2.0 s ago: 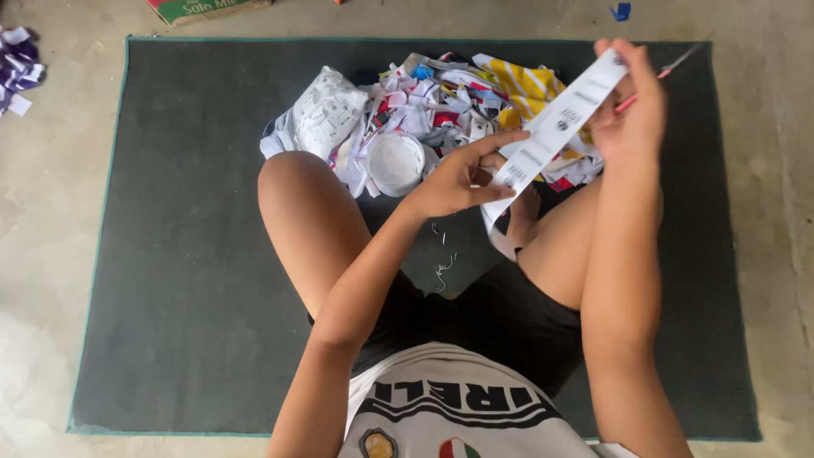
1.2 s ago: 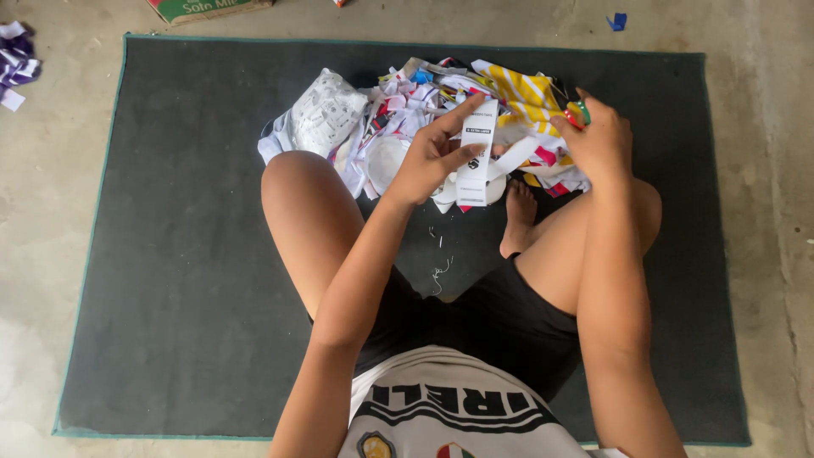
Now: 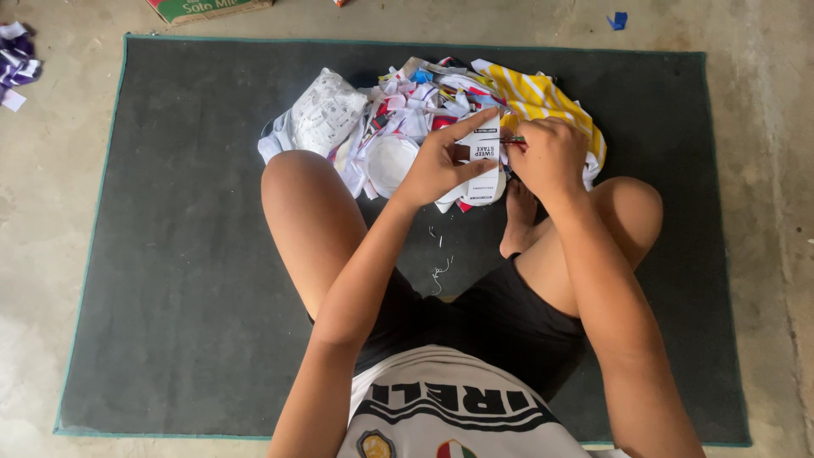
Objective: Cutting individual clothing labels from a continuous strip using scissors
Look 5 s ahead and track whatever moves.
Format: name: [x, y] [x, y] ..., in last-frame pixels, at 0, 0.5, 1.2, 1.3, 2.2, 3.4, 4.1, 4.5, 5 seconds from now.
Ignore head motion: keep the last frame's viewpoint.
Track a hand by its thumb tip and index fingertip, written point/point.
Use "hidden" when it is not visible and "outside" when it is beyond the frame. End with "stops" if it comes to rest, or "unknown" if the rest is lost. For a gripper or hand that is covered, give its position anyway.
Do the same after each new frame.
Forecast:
red-handled thread snips: [509, 140] [506, 141] [505, 142] [506, 142] [502, 141] [547, 113] [691, 82] [624, 92] [583, 104]
continuous white printed label strip: [483, 153] [484, 156] [483, 157] [483, 157] [483, 157] [492, 138] [554, 132] [542, 129] [534, 132]
cut white clothing label: hidden hidden hidden hidden hidden [482, 193] [430, 222] [404, 191] hidden
left hand: [491, 163]/[492, 107] [490, 164]/[492, 108] [490, 165]/[493, 108] [490, 165]/[493, 107] [490, 167]/[494, 111] [497, 174]/[505, 118] [441, 215]/[465, 199] [402, 183]/[406, 161] [408, 156]/[401, 133]
right hand: [523, 141]/[528, 149] [521, 141]/[528, 152] [518, 142]/[525, 150] [516, 142]/[525, 149] [515, 140]/[519, 146] [523, 117]/[503, 103] [646, 64]/[644, 67] [592, 85]/[581, 83] [552, 97]/[547, 90]

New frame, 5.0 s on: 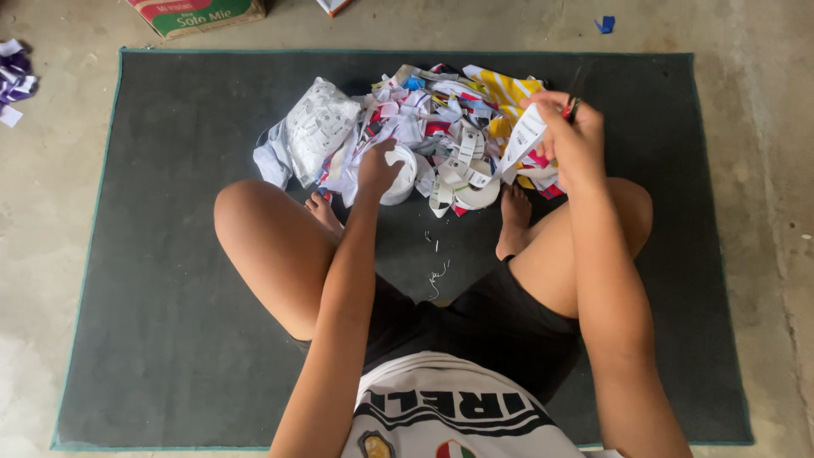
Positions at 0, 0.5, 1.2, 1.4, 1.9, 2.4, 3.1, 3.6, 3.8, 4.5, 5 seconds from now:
red-handled thread snips: [571, 107] [534, 124] [526, 85] [516, 112] [514, 133] [494, 145] [486, 150] stops
continuous white printed label strip: [524, 136] [488, 153] [459, 175] [453, 161] [457, 156] [462, 169] stops
left hand: [402, 163]/[395, 140] [482, 179]/[480, 131] [463, 174]/[473, 140] [459, 164]/[458, 111] [444, 139]/[446, 121] [464, 167]/[462, 124] [466, 173]/[470, 127] [467, 174]/[473, 130] stops
right hand: [540, 101]/[535, 94] [501, 128]/[482, 112] [503, 108]/[511, 85] [501, 121]/[511, 115] [502, 141]/[518, 142] [499, 147]/[514, 152] [499, 149]/[505, 156] [497, 149]/[505, 156] [498, 148]/[504, 156] [498, 149]/[500, 154] [495, 151]/[497, 155]

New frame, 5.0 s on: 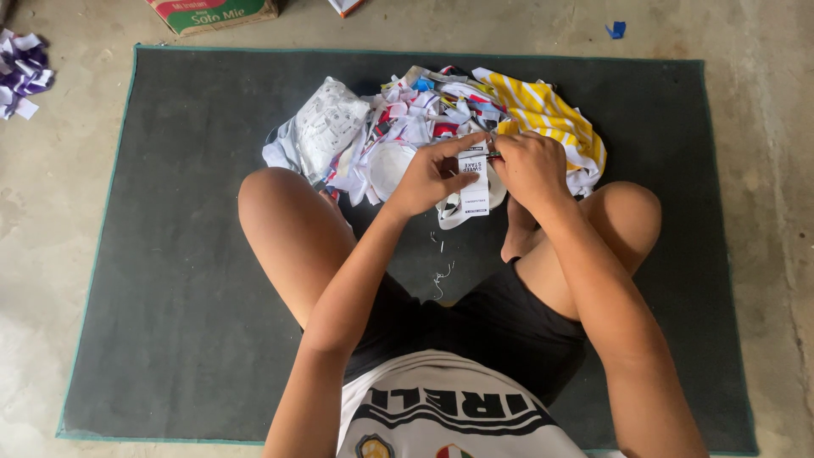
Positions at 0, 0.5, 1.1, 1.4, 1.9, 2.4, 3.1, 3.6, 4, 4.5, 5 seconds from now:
red-handled thread snips: [492, 155] [495, 144] [553, 119] [648, 94] [617, 103] [558, 116] [565, 115] [565, 116] [525, 140] [515, 149] [522, 133]
continuous white printed label strip: [473, 176] [467, 160] [500, 141] [552, 138] [538, 134] [504, 148] [506, 171] [485, 178] [470, 154] [489, 164] [490, 154]
cut white clothing label: hidden [471, 188] [476, 222] [460, 242] [409, 165] hidden hidden hidden hidden hidden hidden
left hand: [474, 177]/[481, 136] [468, 174]/[473, 133] [484, 204]/[506, 174] [470, 235]/[498, 212] [418, 172]/[410, 158] [488, 143]/[486, 110] [497, 194]/[507, 145] [495, 169]/[500, 132] [476, 147]/[470, 114] [496, 166]/[498, 123] [500, 155]/[504, 110]
right hand: [504, 153]/[505, 157] [500, 147]/[506, 151] [532, 110]/[511, 97] [619, 79]/[604, 75] [589, 95]/[577, 94] [527, 123]/[515, 113] [538, 103]/[528, 98] [535, 122]/[535, 109] [500, 144]/[533, 161] [521, 148]/[532, 157] [528, 133]/[540, 143]

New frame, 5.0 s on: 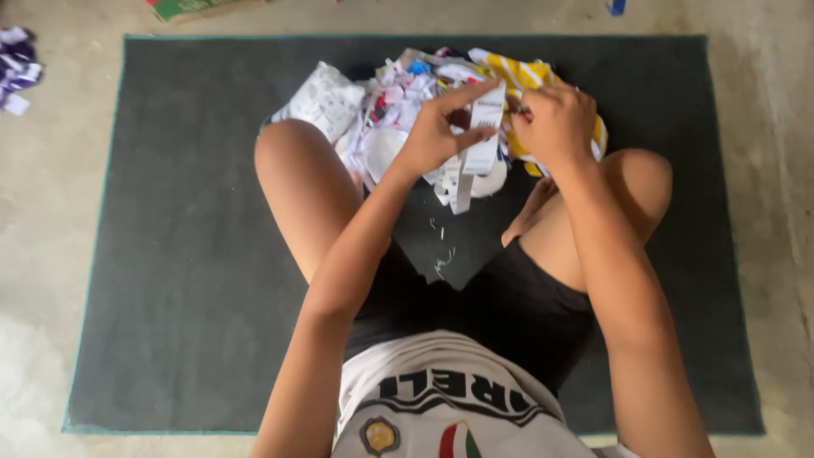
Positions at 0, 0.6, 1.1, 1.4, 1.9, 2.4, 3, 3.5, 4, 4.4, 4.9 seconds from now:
red-handled thread snips: [518, 109] [484, 110] [496, 115] [495, 115] [492, 117] [492, 117] [491, 117] [490, 117] [490, 118] [490, 119] [534, 89]
continuous white printed label strip: [485, 130] [460, 133] [472, 133] [470, 133] [469, 133] [468, 134] [469, 134] [468, 134] [471, 134] [471, 134] [464, 108]
left hand: [495, 130]/[498, 82] [470, 126]/[467, 84] [485, 133]/[484, 84] [484, 132]/[482, 82] [483, 129]/[479, 80] [480, 129]/[478, 83] [481, 130]/[477, 83] [482, 131]/[479, 82] [483, 133]/[481, 85] [483, 133]/[481, 85] [478, 130]/[472, 77]
right hand: [524, 109]/[536, 119] [496, 110]/[507, 119] [509, 112]/[518, 124] [506, 112]/[516, 122] [506, 114]/[515, 124] [506, 112]/[515, 124] [506, 113]/[514, 123] [505, 113]/[511, 122] [504, 116]/[508, 124] [505, 115]/[506, 122] [506, 90]/[486, 83]

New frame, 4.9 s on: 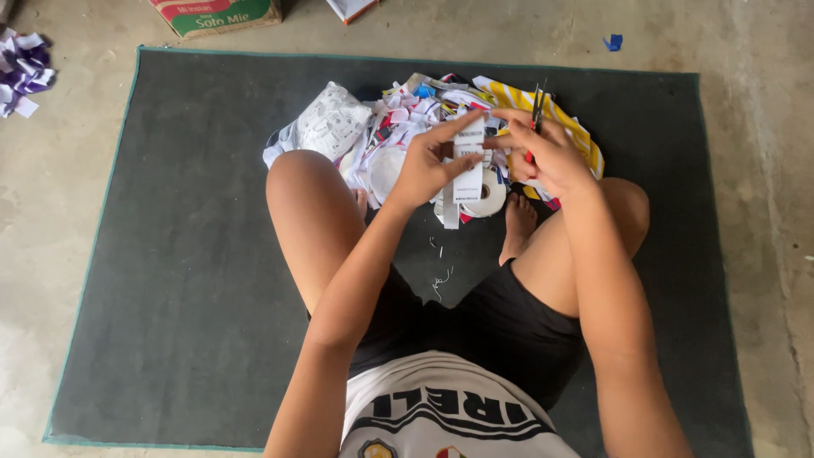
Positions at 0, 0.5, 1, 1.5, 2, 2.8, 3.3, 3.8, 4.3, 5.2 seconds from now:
red-handled thread snips: [535, 122] [627, 104] [607, 109] [592, 110] [571, 115] [567, 104] [542, 126] [531, 133] [522, 138] [510, 148]
continuous white printed label strip: [469, 137] [538, 139] [543, 129] [531, 136] [519, 150] [503, 185] [471, 140] [473, 158] [479, 165] [485, 172]
cut white clothing label: [468, 177] [430, 235] [425, 186] hidden hidden hidden hidden hidden hidden hidden
left hand: [482, 159]/[478, 110] [446, 227]/[463, 213] [419, 178]/[436, 162] [426, 156]/[418, 142] [502, 176]/[507, 126] [496, 181]/[511, 149] [464, 133]/[461, 109] [474, 138]/[473, 110] [485, 161]/[488, 120] [489, 172]/[499, 125]
right hand: [509, 122]/[491, 114] [603, 76]/[591, 76] [587, 95]/[573, 96] [564, 101]/[553, 98] [545, 108]/[529, 100] [539, 111]/[548, 103] [523, 134]/[541, 136] [513, 137]/[535, 143] [523, 140]/[537, 145] [518, 148]/[525, 152]

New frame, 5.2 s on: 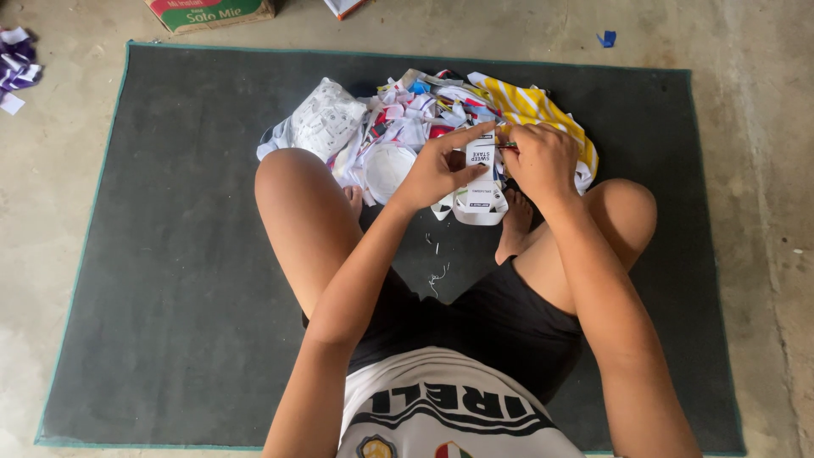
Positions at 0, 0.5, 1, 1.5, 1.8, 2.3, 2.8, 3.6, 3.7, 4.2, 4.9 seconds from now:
red-handled thread snips: [505, 145] [503, 147] [503, 148] [501, 149] [498, 149] [533, 130] [664, 102] [627, 111] [625, 109] [584, 117] [603, 100]
continuous white printed label strip: [481, 169] [480, 170] [480, 170] [483, 173] [482, 173] [477, 142] [556, 141] [551, 130] [541, 127] [516, 143] [522, 142]
cut white clothing label: hidden hidden hidden hidden hidden [478, 182] [458, 235] [396, 168] [395, 169] hidden hidden
left hand: [484, 169]/[494, 122] [485, 169]/[494, 123] [484, 170]/[494, 123] [488, 173]/[496, 126] [488, 172]/[496, 126] [482, 166]/[487, 120] [466, 222]/[492, 212] [400, 170]/[394, 161] [394, 170]/[392, 159] [469, 135]/[461, 114] [493, 182]/[503, 140]
right hand: [514, 145]/[520, 150] [514, 143]/[518, 147] [513, 143]/[514, 147] [509, 141]/[512, 149] [507, 143]/[511, 148] [510, 129]/[497, 116] [641, 79]/[627, 80] [603, 95]/[591, 96] [596, 97]/[582, 99] [555, 119]/[542, 106] [570, 88]/[570, 91]

